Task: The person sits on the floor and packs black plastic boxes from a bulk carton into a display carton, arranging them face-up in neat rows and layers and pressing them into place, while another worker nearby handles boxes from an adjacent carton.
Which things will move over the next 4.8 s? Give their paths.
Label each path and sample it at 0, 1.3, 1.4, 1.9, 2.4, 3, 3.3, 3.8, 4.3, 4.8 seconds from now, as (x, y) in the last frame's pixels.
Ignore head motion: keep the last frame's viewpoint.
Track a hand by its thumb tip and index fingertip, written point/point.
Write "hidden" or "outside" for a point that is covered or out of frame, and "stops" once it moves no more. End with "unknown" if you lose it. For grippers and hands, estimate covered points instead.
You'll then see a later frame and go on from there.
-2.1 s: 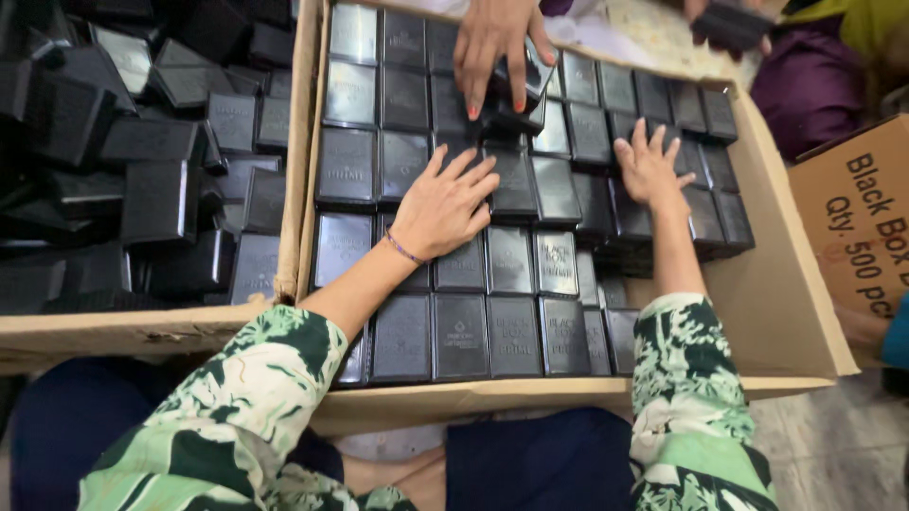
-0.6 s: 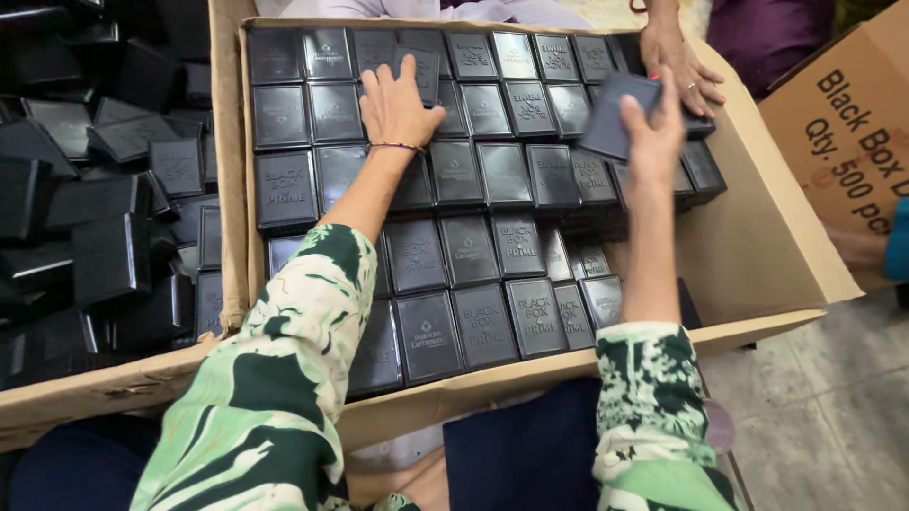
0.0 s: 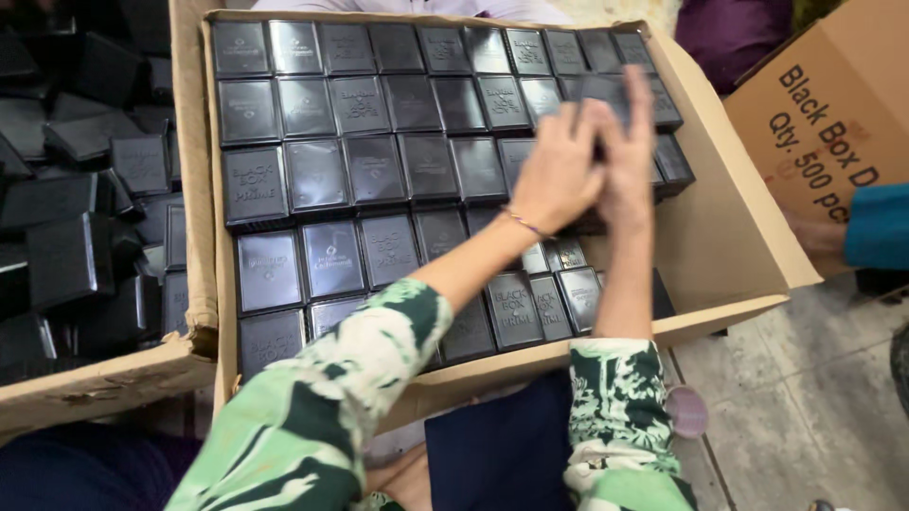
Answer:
black plastic box: hidden hidden hidden (148, 150) (77, 194) (583, 222) (551, 222) (529, 223) (499, 225) (499, 225)
black plastic box: hidden hidden hidden hidden outside outside outside (529, 231) (597, 270) (637, 268)
left hand: (604, 169)/(593, 96) (103, 178)/(76, 171) (152, 181)/(99, 171) outside outside (37, 293)/outside (37, 287)/outside (523, 224)/(498, 184) (292, 250)/(292, 230) (191, 248)/(194, 238)
right hand: (598, 107)/(631, 72) (446, 75)/(440, 66) (242, 94)/(228, 82) (109, 207)/(160, 180) (68, 253)/(66, 184) (588, 221)/(594, 214) (552, 210)/(584, 205) (545, 245)/(538, 207) (613, 264)/(619, 278) (647, 250)/(651, 264)

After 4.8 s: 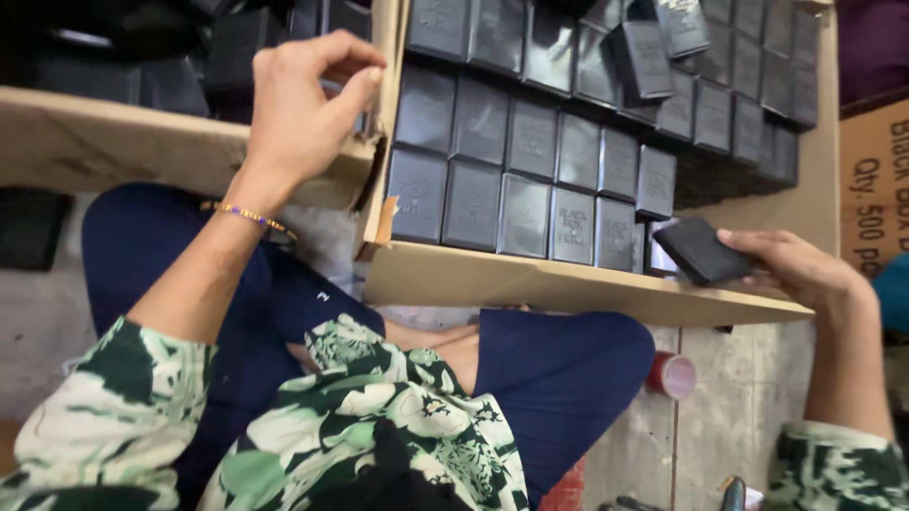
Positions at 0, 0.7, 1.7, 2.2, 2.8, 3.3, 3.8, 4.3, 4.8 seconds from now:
black plastic box: hidden hidden hidden outside (669, 236) (643, 222) (640, 217) (672, 206) (627, 203)
black plastic box: hidden hidden (271, 8) outside outside outside outside (343, 61) (217, 110)
left hand: (376, 68)/(377, 59) (332, 43)/(328, 27) (260, 58)/(244, 2) outside (144, 35)/outside (127, 6)/outside outside (390, 75)/outside (249, 83)/(223, 65)
right hand: (721, 237)/(712, 252) (654, 174)/(664, 171) (238, 1)/outside outside (680, 214)/(678, 217) (620, 240)/(683, 192) (638, 187)/(669, 183) (684, 213)/(689, 199) (626, 217)/(622, 213)

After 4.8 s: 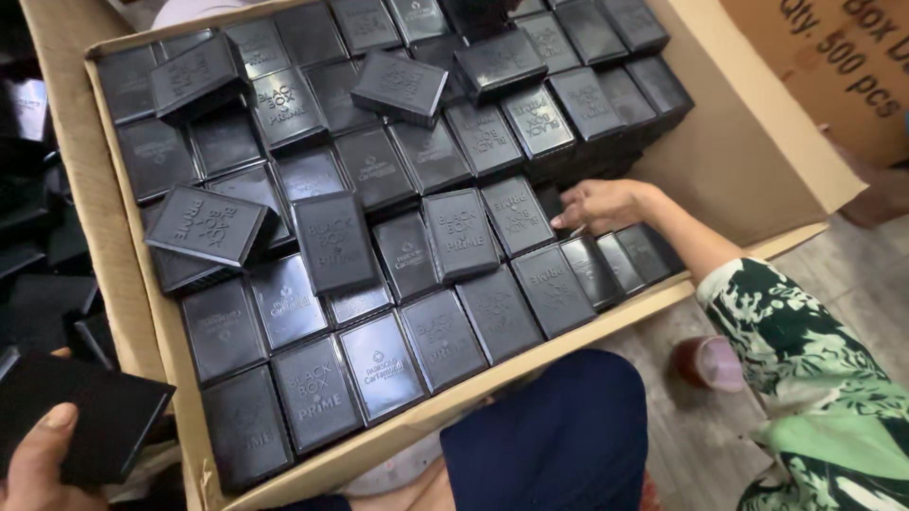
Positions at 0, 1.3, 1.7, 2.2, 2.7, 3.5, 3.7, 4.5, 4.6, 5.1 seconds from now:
black plastic box: (82, 419) (570, 196) (604, 183) (592, 184) (580, 192) (556, 206) (556, 203) hidden hidden hidden
black plastic box: (335, 241) hidden (356, 255) (357, 258) (359, 257) (355, 252) (352, 251) (501, 204) (581, 192) (589, 208)
left hand: (87, 384)/(63, 382) (406, 217)/(360, 156) (393, 309)/(356, 187) (388, 306)/(363, 201) (389, 305)/(367, 203) (387, 301)/(366, 208) (385, 301)/(363, 207) (524, 272)/(522, 149) (591, 264)/(625, 138) (553, 308)/(542, 236)
right hand: (560, 223)/(563, 213) (584, 192)/(579, 210) (617, 186)/(605, 179) (601, 195)/(586, 185) (593, 208)/(590, 193) (585, 255)/(600, 264) (559, 189)/(577, 201) (568, 203)/(549, 192) (587, 210)/(564, 182) (589, 200)/(595, 206)

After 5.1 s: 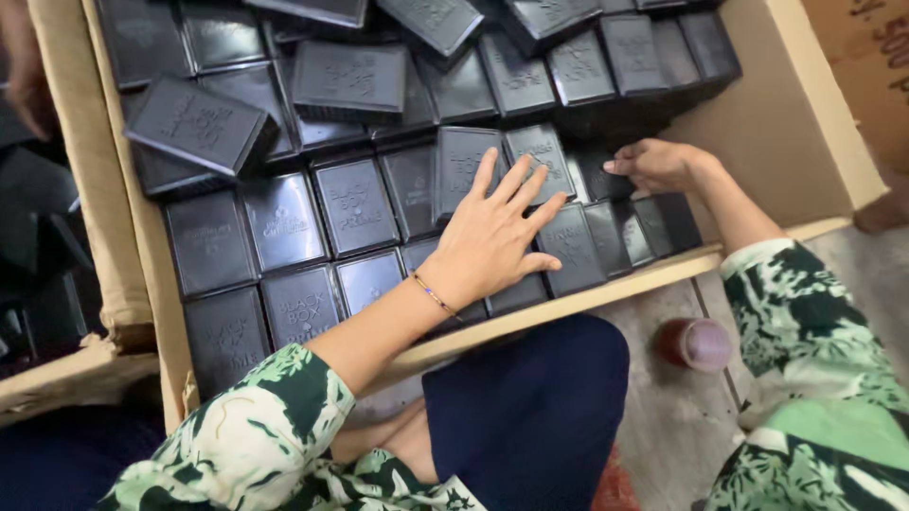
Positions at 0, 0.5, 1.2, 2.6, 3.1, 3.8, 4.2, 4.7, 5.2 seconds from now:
black plastic box: (199, 128) (199, 128) (254, 111) (250, 118) (238, 124) (234, 125) (226, 133) (221, 136) (210, 143)
black plastic box: (349, 81) (349, 81) (349, 81) (413, 45) (575, 48) (649, 173) (637, 177) (631, 179) (619, 182)
black plastic box: (467, 170) (469, 163) (422, 187) hidden hidden hidden hidden hidden hidden
left hand: (558, 266)/(559, 192) (572, 224)/(572, 147) (316, 148)/(266, 62) (343, 157)/(320, 83) (303, 165)/(268, 96) (256, 185)/(238, 126) (258, 189)/(221, 128) (256, 189)/(215, 130) (236, 194)/(207, 130)
right hand: (606, 164)/(610, 172) (615, 157)/(636, 146) (457, 148)/(491, 70) (402, 51)/(427, 19) (572, 79)/(566, 35) (642, 173)/(641, 164) (627, 192)/(651, 184) (615, 181)/(617, 196) (614, 180)/(601, 169)

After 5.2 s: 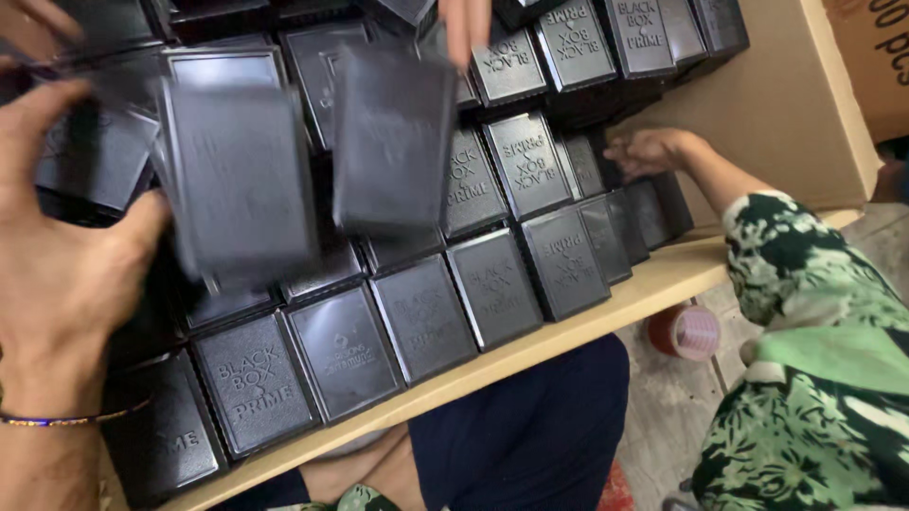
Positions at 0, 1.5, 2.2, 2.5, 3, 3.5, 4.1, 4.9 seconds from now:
black plastic box: (88, 156) (591, 175) (664, 136) (663, 138) (644, 140) (643, 139) (653, 140) hidden
left hand: (143, 215)/(84, 136) (646, 192)/(552, 43) (494, 173)/(427, 30) (487, 176)/(440, 34) (475, 174)/(461, 76) (468, 176)/(467, 104) (459, 163)/(462, 117) (451, 148)/(458, 123)
right hand: (597, 158)/(583, 145) (633, 159)/(583, 131) (667, 141)/(689, 128) (665, 131)/(673, 127) (654, 117)/(685, 115) (652, 156)/(654, 101) (672, 141)/(649, 96) (601, 126)/(613, 117)

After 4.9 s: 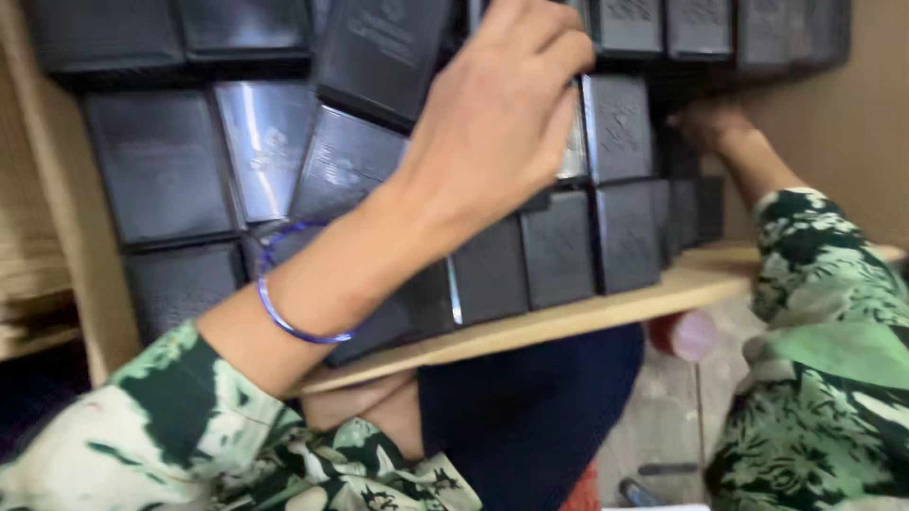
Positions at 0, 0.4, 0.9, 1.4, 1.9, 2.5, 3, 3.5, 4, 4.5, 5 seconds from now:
black plastic box: (348, 301) (348, 301) (348, 301) (332, 293) (653, 237) hidden hidden hidden hidden hidden hidden
black plastic box: (513, 227) (513, 227) (513, 227) (482, 249) (653, 168) (634, 123) (624, 113) (650, 123) hidden hidden hidden
black plastic box: hidden hidden (503, 115) (503, 115) (503, 115) (503, 115) (503, 115) (503, 115) (506, 146) (641, 177) (733, 198)
black plastic box: hidden hidden outside outside outside outside outside outside outside outside (797, 203)
left hand: (555, 94)/(575, 67) (564, 111)/(582, 74) outside (349, 279)/(312, 197) (593, 136)/(593, 84) (483, 183)/(501, 163) (470, 180)/(489, 164) (458, 149)/(457, 126) (456, 114)/(433, 79) (413, 18)/outside (416, 12)/outside
right hand: (653, 116)/(666, 111) (681, 137)/(675, 116) (710, 114)/(712, 97) (489, 218)/(516, 124) (689, 216)/(667, 173) (652, 82)/(632, 109) (653, 77)/(655, 90) (686, 67)/(690, 59) (517, 103)/(529, 71) outside (749, 179)/(733, 152)

